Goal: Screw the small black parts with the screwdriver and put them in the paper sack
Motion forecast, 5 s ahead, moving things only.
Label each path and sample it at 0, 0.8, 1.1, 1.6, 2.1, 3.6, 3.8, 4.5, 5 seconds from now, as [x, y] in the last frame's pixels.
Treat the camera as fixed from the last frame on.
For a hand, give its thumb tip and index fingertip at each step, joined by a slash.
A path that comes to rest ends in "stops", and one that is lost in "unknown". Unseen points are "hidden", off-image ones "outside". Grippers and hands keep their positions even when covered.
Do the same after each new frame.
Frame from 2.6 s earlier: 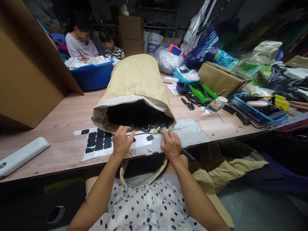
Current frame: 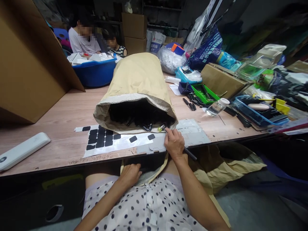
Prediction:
small mallet with yellow-tipped head and black grip: [177, 143] [176, 143] [176, 144] [175, 143] [165, 152] [176, 142] stops
left hand: [139, 172]/[140, 172] [132, 123]/[131, 121] [130, 126]/[129, 124] [145, 141]/[145, 138] [145, 140]/[146, 139] [139, 170]/[140, 172] [138, 171]/[140, 173] [141, 128]/[139, 129] [144, 140]/[145, 138]
right hand: [168, 134]/[164, 129] [168, 134]/[164, 129] [167, 134]/[164, 129] [167, 133]/[164, 128] [157, 142]/[152, 135] [167, 132]/[164, 128] stops

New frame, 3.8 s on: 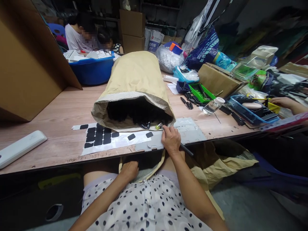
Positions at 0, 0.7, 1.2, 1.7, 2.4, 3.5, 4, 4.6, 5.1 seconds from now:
small mallet with yellow-tipped head and black grip: [174, 140] [173, 140] [173, 140] [168, 147] [174, 143] [175, 140] [174, 140] [166, 146] [163, 146]
small black plastic part: hidden hidden hidden hidden hidden hidden [133, 132] [143, 135] [144, 135]
left hand: [136, 168]/[138, 171] [140, 127]/[137, 127] [142, 138]/[143, 137] [143, 138]/[144, 137] [143, 138]/[143, 137] [145, 136]/[144, 139] [133, 134]/[132, 133] [142, 137]/[143, 135] [143, 137]/[144, 135]
right hand: [165, 131]/[162, 127] [164, 131]/[161, 126] [164, 130]/[161, 126] [159, 137]/[154, 132] [163, 132]/[159, 128] [165, 131]/[162, 127] [164, 131]/[162, 127] [158, 136]/[153, 131] [154, 135]/[148, 131]

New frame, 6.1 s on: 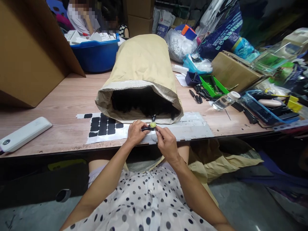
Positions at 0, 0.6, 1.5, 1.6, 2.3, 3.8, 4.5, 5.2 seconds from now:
small mallet with yellow-tipped head and black grip: [167, 142] [180, 134] [178, 133] [178, 132] [178, 134] [172, 140] [175, 135] [179, 130]
left hand: [147, 130]/[147, 128] [145, 131]/[147, 128] [139, 162]/[139, 162] [143, 161]/[144, 160] [169, 116]/[170, 114] [147, 130]/[148, 127] [147, 131]/[148, 129] unknown
right hand: [157, 131]/[152, 126] [171, 123]/[167, 119] [168, 123]/[165, 119] [168, 123]/[165, 119] [166, 129]/[163, 129] [162, 130]/[156, 124] [164, 127]/[160, 122] [168, 123]/[164, 120]

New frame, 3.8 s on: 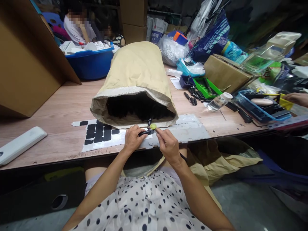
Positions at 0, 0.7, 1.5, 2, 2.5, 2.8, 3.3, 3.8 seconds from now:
small mallet with yellow-tipped head and black grip: [169, 143] [172, 138] [177, 132] [176, 132] [176, 132] [176, 131] [169, 143] [168, 144]
small black plastic part: hidden hidden hidden hidden [146, 126] [145, 132] [146, 133] [147, 131]
right hand: [158, 133]/[153, 128] [161, 130]/[157, 126] [165, 126]/[161, 124] [165, 126]/[161, 124] [165, 127]/[161, 124] [165, 126]/[162, 124] [161, 132]/[155, 128] [157, 134]/[151, 128]

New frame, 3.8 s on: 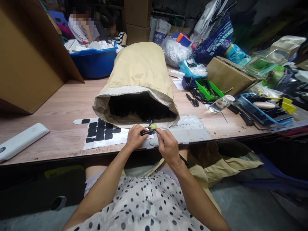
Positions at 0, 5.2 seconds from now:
small mallet with yellow-tipped head and black grip: [169, 145] [179, 137]
left hand: [146, 135]/[147, 133] [155, 134]/[157, 135]

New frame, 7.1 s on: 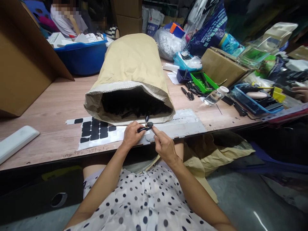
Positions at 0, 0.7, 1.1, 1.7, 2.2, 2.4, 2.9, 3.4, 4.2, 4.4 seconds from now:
small mallet with yellow-tipped head and black grip: [163, 142] [171, 138] [175, 134] [175, 133] [175, 134] [174, 134] [174, 134] [170, 138] [161, 144] [165, 140]
left hand: [143, 130]/[145, 128] [143, 131]/[145, 128] [142, 130]/[144, 127] [139, 158]/[141, 157] [145, 140]/[145, 141] [130, 115]/[129, 115] [142, 128]/[143, 126] stops
right hand: [156, 136]/[150, 126] [164, 131]/[158, 120] [169, 127]/[162, 120] [167, 128]/[162, 120] [166, 128]/[161, 120] [166, 128]/[161, 120] [166, 127]/[163, 120] [163, 130]/[160, 127] [154, 135]/[147, 129] [158, 132]/[153, 125]

